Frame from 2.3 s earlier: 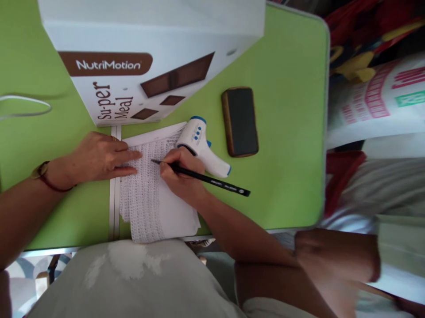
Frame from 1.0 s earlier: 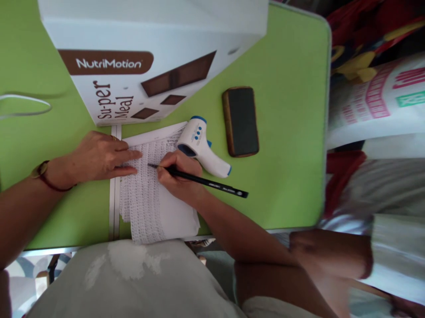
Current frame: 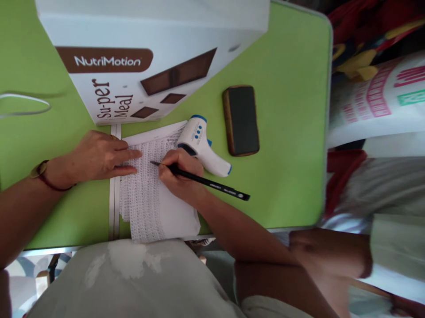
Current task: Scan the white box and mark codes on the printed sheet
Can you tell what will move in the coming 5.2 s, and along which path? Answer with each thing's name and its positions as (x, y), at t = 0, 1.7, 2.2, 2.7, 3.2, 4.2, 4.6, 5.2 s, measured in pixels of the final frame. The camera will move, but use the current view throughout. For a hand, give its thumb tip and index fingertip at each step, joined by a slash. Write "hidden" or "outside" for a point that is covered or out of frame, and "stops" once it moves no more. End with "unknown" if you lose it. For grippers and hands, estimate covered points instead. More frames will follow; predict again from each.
black pen: (200, 179) (170, 202) stops
white NutriMotion box: (148, 55) (148, 55) (141, 70) (135, 84) (136, 81) (137, 80) (137, 79) (131, 70)
white and blue handheld scanner: (202, 143) (202, 143) (190, 141) (188, 134) (178, 110) (176, 109) (175, 110) (180, 113)
left hand: (136, 169)/(136, 155) (127, 159)/(103, 159) unknown
right hand: (161, 166)/(167, 172) (165, 161)/(150, 155) (191, 155)/(195, 142) unknown

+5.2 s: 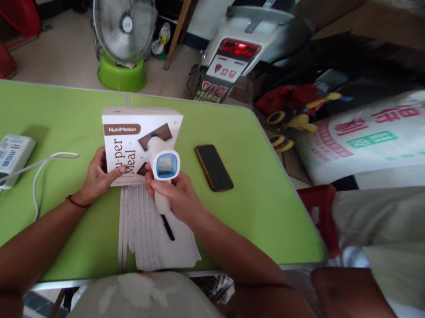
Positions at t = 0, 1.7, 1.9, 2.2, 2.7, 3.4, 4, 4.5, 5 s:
black pen: (165, 221) (171, 202) (194, 213) (194, 211) (187, 211) (183, 209) stops
white NutriMotion box: (139, 146) (146, 136) stops
white and blue handheld scanner: (162, 168) (186, 183) stops
left hand: (128, 167)/(116, 153) (146, 203)/(142, 186) stops
right hand: (146, 181)/(146, 175) (166, 207)/(162, 190) (175, 202)/(162, 196) (162, 196)/(160, 194) (159, 199)/(159, 203) (159, 198)/(155, 200) stops

